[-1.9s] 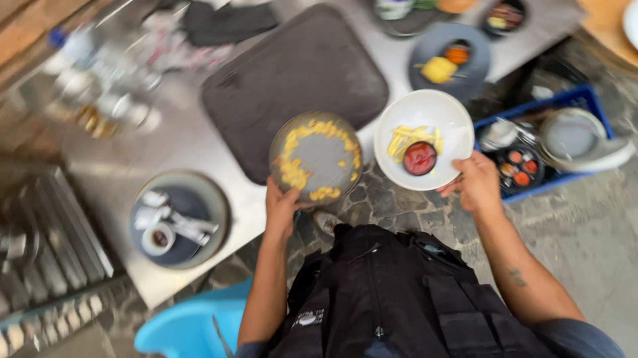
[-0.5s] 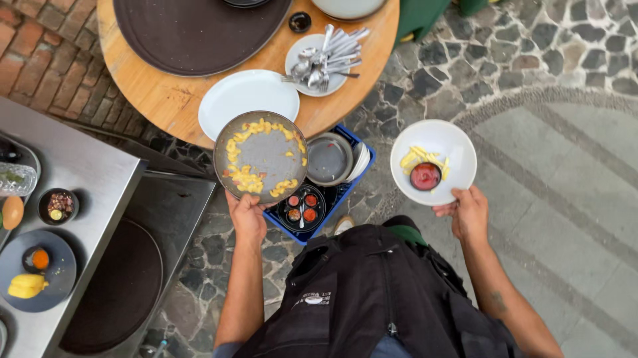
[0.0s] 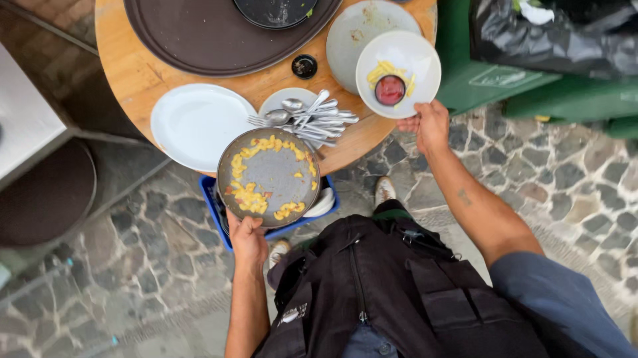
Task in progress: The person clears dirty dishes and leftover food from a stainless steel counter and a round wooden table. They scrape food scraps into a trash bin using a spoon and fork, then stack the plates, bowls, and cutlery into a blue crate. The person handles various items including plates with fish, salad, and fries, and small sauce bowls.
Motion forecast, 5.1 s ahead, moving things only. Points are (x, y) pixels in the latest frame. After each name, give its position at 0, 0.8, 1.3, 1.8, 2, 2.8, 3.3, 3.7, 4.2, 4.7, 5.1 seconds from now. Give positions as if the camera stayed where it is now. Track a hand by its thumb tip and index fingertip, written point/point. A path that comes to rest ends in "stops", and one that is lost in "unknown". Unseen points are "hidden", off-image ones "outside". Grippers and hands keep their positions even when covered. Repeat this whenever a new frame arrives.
small speckled gray-brown plate: (268, 178) (292, 129) (249, 167) (259, 185) (262, 179) (424, 22) outside outside outside outside outside
white shallow bowl: (398, 75) outside outside stops
small black ketchup cup: (390, 89) outside outside stops
metal spoon: hidden hidden hidden (281, 105) (281, 108) (422, 65) outside (602, 23) (595, 24) outside (615, 9)
leftover macaroni: (263, 179) (289, 144) (251, 180) (263, 195) (267, 187) (413, 33) outside outside (596, 0) outside (597, 31)
leftover french fries: (388, 74) outside outside stops
left hand: (259, 221)/(237, 188) (296, 177)/(267, 158) (275, 208)/(239, 204) (286, 221)/(258, 218) (286, 215)/(260, 210) (381, 54)/(374, 37) outside outside outside outside outside
right hand: (419, 102)/(413, 99) (436, 1)/(435, 3) (415, 13)/(414, 19) (292, 120)/(292, 112) (292, 115)/(291, 106) (456, 61)/(439, 55) (606, 13)/outside (616, 44)/(606, 37) (612, 38)/(606, 25) outside (624, 26)/(625, 7)

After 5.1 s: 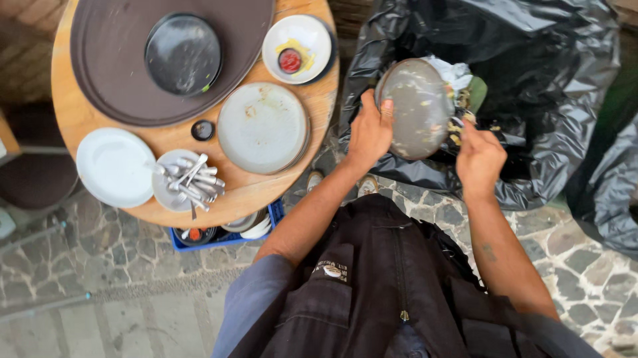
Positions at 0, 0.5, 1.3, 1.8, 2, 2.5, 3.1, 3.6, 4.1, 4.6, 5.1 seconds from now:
small speckled gray-brown plate: (414, 108) (286, 147) (238, 176) (272, 144) stops
white shallow bowl: (296, 49) (296, 49) (296, 49) (319, 54) (322, 54) (302, 65) (304, 105) (297, 109) (337, 103) (468, 59) (458, 55)
small black ketchup cup: (289, 61) (289, 61) (289, 61) (289, 61) (309, 65) (294, 80) (293, 116) (231, 141) (226, 148) stops
metal spoon: (460, 119) (442, 128) (363, 106) (365, 49) (372, 45) (361, 54) (364, 86) (360, 88) (420, 96) (549, 81) (452, 117)
leftover french fries: (295, 49) (295, 49) (295, 49) (295, 49) (317, 53) (303, 66) (315, 106) (312, 115) (353, 115) (420, 128) (485, 141)
left hand: (389, 99)/(376, 91) (260, 161)/(257, 151) (229, 194)/(226, 187) (263, 163)/(259, 158) (262, 165)/(258, 160) (270, 156)/(244, 147) (316, 127)/(294, 98) (246, 150)/(217, 131) (276, 129)/(257, 111) (435, 86)/(441, 42) (445, 86)/(436, 43)
right hand: (468, 135)/(466, 120) (451, 146)/(447, 141) (373, 123)/(374, 125) (354, 74)/(362, 74) (354, 75)/(360, 69) (341, 88)/(350, 85) (345, 119)/(353, 119) (342, 120)/(353, 123) (385, 121)/(401, 132) (499, 102)/(504, 115) (449, 126)/(444, 127)

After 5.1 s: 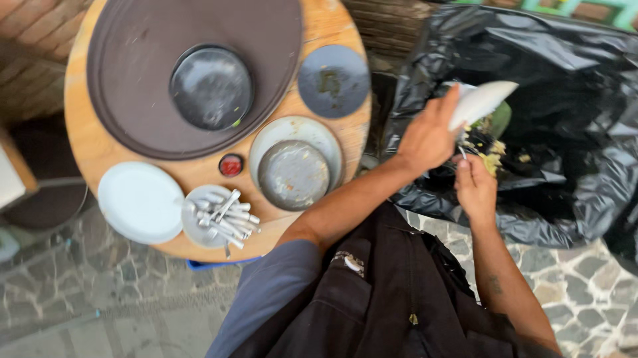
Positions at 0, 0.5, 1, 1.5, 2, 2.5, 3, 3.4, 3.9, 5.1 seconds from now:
white shallow bowl: (481, 103) (405, 108) (324, 185) (317, 189) (305, 211) (228, 320) (235, 311) (227, 308) (244, 240) (246, 216)
metal spoon: (464, 151) (467, 129) (347, 169) (321, 183) (261, 173) (241, 210) hidden hidden hidden hidden
white bowl of cutlery: (213, 216) (213, 216) (213, 216) (213, 216) (213, 216) (213, 216) (248, 215) (248, 217) (245, 199) (236, 167)
left hand: (459, 123)/(452, 83) (374, 108)/(370, 100) (299, 193)/(297, 188) (297, 198)/(289, 200) (277, 230)/(272, 232) (223, 345)/(224, 346) (232, 335)/(234, 338) (227, 332)/(228, 334) (235, 259)/(233, 262) (233, 249)/(235, 237)
right hand: (461, 160)/(455, 160) (461, 152)/(455, 150) (365, 179)/(361, 170) (341, 189)/(336, 180) (293, 182)/(281, 176) (257, 210)/(250, 205) (247, 186)/(246, 181) (247, 188)/(248, 185) (250, 176)/(248, 175) (246, 183)/(241, 176)

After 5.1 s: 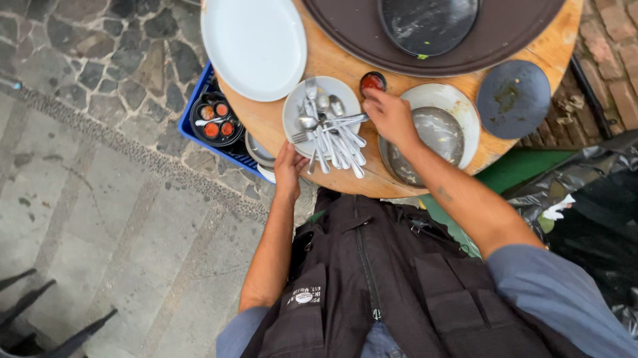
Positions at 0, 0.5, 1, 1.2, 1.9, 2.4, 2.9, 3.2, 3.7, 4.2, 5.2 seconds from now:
small speckled gray-brown plate: (431, 141) (431, 141) (431, 141) (431, 141) (431, 141) (431, 141) (431, 141) (431, 141) (431, 141) (431, 141) (457, 144)
white shallow bowl: (319, 125) (351, 101) stops
stack of large pale gray plates: (434, 131) (434, 131) (434, 131) (434, 131) (434, 131) (434, 131) (434, 131) (434, 131) (434, 131) (462, 109) (466, 127)
small gray plate with red smear: (259, 147) (259, 147) (259, 147) (259, 147) (259, 147) (260, 130) (251, 147) (231, 184) (322, 24) outside outside
left hand: (290, 144)/(295, 134) (303, 172)/(310, 172) (308, 197)/(310, 195) (369, 191)/(370, 175) (345, 192)/(350, 186) (252, 143)/(242, 138) (245, 170)/(240, 164) (208, 206)/(205, 199) (273, 47)/(267, 37) outside (431, 121)/(405, 115)
right hand: (371, 103)/(371, 92) (471, 174)/(477, 169) (455, 163)/(464, 161) (488, 136)/(506, 134) (467, 187)/(465, 185) (292, 156)/(293, 152) (286, 158)/(286, 153) (287, 210)/(283, 205) (429, 213)/(430, 208) (481, 138)/(498, 133) (491, 147)/(505, 140)

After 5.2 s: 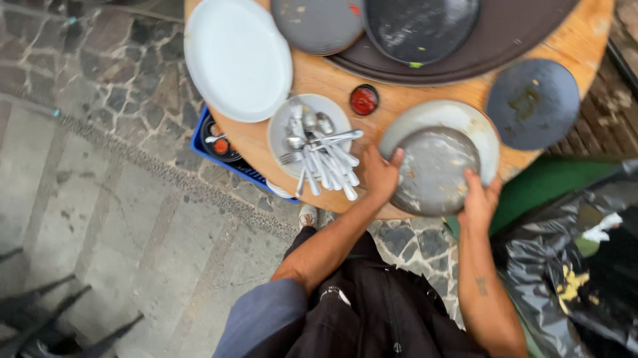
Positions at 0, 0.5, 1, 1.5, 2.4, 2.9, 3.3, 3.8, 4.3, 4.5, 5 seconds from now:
small speckled gray-brown plate: (435, 171) (440, 251) (244, 252) (249, 173) (260, 174) (259, 169) (222, 184) (212, 106) (249, 81) (251, 93) (289, 141)
stack of large pale gray plates: (439, 155) (461, 225) (275, 229) (266, 165) (273, 168) (271, 166) (281, 164) stops
left hand: (402, 152)/(380, 147) (393, 229)/(368, 205) (207, 239)/(198, 224) (233, 166)/(228, 163) (238, 167)/(224, 163) (241, 172)/(234, 160) (197, 189)/(196, 177) (190, 122)/(185, 106) (229, 96)/(221, 87) (229, 108)/(225, 103) (160, 254)/(164, 248)
right hand: (468, 172)/(484, 164) (483, 255)/(503, 243) (283, 246)/(300, 233) (266, 167)/(277, 164) (276, 168)/(290, 166) (279, 169)/(285, 162) (245, 195)/(254, 186) (242, 150)/(253, 135) (278, 222)/(277, 217) (271, 234)/(270, 229) (259, 234)/(259, 230)

